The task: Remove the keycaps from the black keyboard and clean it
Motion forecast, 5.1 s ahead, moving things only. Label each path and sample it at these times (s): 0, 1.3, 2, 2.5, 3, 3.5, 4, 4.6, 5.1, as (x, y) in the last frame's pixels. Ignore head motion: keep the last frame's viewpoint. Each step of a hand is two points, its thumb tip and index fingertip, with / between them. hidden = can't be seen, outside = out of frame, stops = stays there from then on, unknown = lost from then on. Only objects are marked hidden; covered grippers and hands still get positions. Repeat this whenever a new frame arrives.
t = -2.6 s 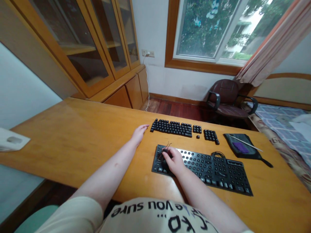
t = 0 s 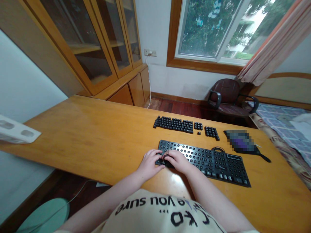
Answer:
wire keycap puller: (164, 157) (171, 149) (174, 148) (172, 150) (173, 148) (172, 149) (172, 149) (173, 148) (168, 151)
small black keycap: (158, 162) (162, 157) (162, 153) (158, 136) (158, 132) (158, 130) (158, 127) stops
left hand: (164, 166)/(165, 158) (167, 156)/(170, 151) (167, 155)/(168, 152) (159, 138)/(159, 135) (158, 134)/(159, 132) (158, 131)/(159, 130) (158, 131)/(158, 127) (157, 131)/(158, 126) (163, 171)/(166, 157)
right hand: (165, 157)/(162, 159) (171, 150)/(168, 151) (172, 148)/(169, 150) (170, 151)/(168, 153) (171, 150)/(168, 152) (170, 150)/(168, 152) (170, 150)/(167, 152) (171, 149)/(169, 151) (168, 154)/(166, 153)

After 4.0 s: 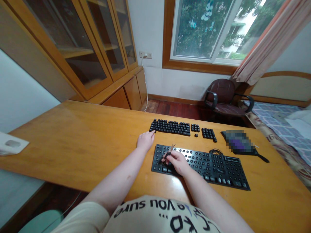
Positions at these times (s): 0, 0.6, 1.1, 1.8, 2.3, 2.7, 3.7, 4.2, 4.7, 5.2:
wire keycap puller: (168, 154) (169, 153) (164, 157) (166, 164) (168, 163) (169, 161) (176, 154) (172, 160) (171, 158) (174, 160)
small black keycap: (159, 168) (159, 168) (159, 168) (159, 168) (159, 168) (159, 168) (160, 167) (160, 167) (161, 168) (158, 161)
left hand: (154, 135)/(154, 131) (153, 135)/(154, 130) (160, 178)/(162, 162) (163, 174)/(164, 159) (164, 175)/(164, 159) (163, 173)/(165, 164) (167, 167)/(167, 159) (165, 167)/(168, 162) (166, 167)/(169, 160) (165, 163)/(164, 163)
right hand: (166, 156)/(164, 158) (167, 155)/(165, 157) (165, 159)/(163, 158) (166, 168)/(164, 168) (166, 166)/(165, 168) (168, 165)/(166, 166) (173, 156)/(174, 156) (171, 161)/(170, 161) (169, 160)/(168, 161) (170, 163)/(168, 164)

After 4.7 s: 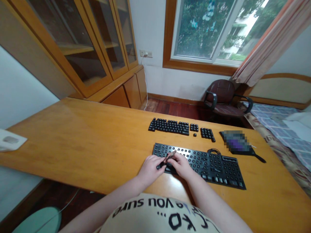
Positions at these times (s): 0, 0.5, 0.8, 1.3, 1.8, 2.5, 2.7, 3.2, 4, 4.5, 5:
small black keycap: (159, 166) (156, 160) (152, 142) (154, 137) (153, 137) (154, 135) (155, 134) (156, 132) stops
left hand: (164, 166)/(167, 159) (163, 162)/(163, 162) (153, 142)/(153, 139) (153, 136)/(152, 134) (152, 138)/(154, 136) (153, 138)/(155, 135) stops

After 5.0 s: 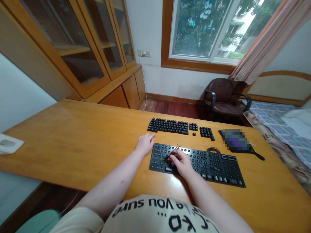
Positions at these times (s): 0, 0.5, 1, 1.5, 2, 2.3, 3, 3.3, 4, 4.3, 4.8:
black keyboard: (196, 164) (196, 165) (188, 166) (188, 165) (188, 165) (188, 165) (188, 165) (188, 165) (188, 165) (188, 165) (185, 164)
wire keycap puller: (173, 153) (174, 152) (166, 156) (158, 156) (157, 157) (156, 160) (159, 160) (161, 157) (166, 155) (168, 150) (198, 142)
black space bar keycap: (171, 169) (171, 169) (171, 169) (171, 169) (171, 169) (171, 169) (171, 169) (171, 169) (160, 169) (161, 169) (163, 168)
left hand: (153, 139)/(155, 135) (163, 177)/(167, 160) (158, 175)/(159, 155) (159, 175)/(159, 159) (160, 175)/(159, 159) (161, 175)/(160, 157) (159, 174)/(160, 166) (159, 173)/(159, 164) (158, 172)/(160, 168) (159, 172)/(161, 163) (156, 169)/(159, 166)
right hand: (170, 156)/(169, 156) (172, 154)/(171, 155) (163, 159)/(162, 159) (157, 160)/(156, 160) (155, 161)/(152, 161) (155, 164)/(151, 164) (160, 162)/(158, 167) (160, 160)/(158, 165) (164, 158)/(162, 156) (165, 151)/(165, 152) (198, 140)/(196, 142)

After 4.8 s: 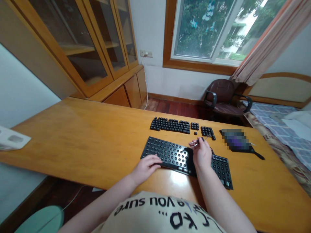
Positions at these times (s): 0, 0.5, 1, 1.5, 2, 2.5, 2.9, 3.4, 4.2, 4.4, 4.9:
wire keycap puller: (200, 140) (196, 142) stops
black space bar keycap: (166, 165) (167, 165) (166, 159) (162, 136) (164, 139) (165, 140) (165, 140) (167, 141) (167, 137) stops
left hand: (159, 166)/(162, 163) (158, 167)/(162, 163) (156, 160)/(159, 159) (156, 135)/(158, 134) (160, 137)/(160, 139) (162, 137)/(162, 134) (163, 140)/(164, 139) (168, 141)/(166, 142) (167, 138)/(168, 136) (167, 138)/(168, 136) (170, 140)/(170, 138)
right hand: (199, 138)/(198, 140) (193, 140)/(192, 142) (193, 140)/(192, 143) (193, 141)/(192, 143) stops

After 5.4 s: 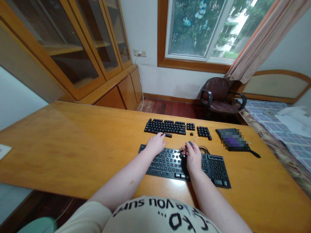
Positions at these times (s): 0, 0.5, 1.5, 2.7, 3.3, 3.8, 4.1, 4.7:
black keyboard: (183, 165) (183, 165) (183, 165) (183, 165) (174, 165) stops
wire keycap puller: (190, 144) (190, 144) (190, 143) (190, 143) (172, 152) (175, 150) (175, 151) (165, 162)
left hand: (165, 142)/(165, 135) (165, 142)/(165, 134) (165, 142)/(165, 133) (167, 148)/(166, 138) (155, 155)/(157, 145) (145, 174)/(150, 168) (140, 174)/(145, 170) (159, 177)/(162, 162)
right hand: (187, 143)/(186, 145) (187, 143)/(186, 145) (187, 143)/(186, 145) (186, 143)/(186, 145) (169, 156)/(168, 155) (172, 152)/(172, 153) (172, 153)/(171, 153) (164, 165)/(163, 166)

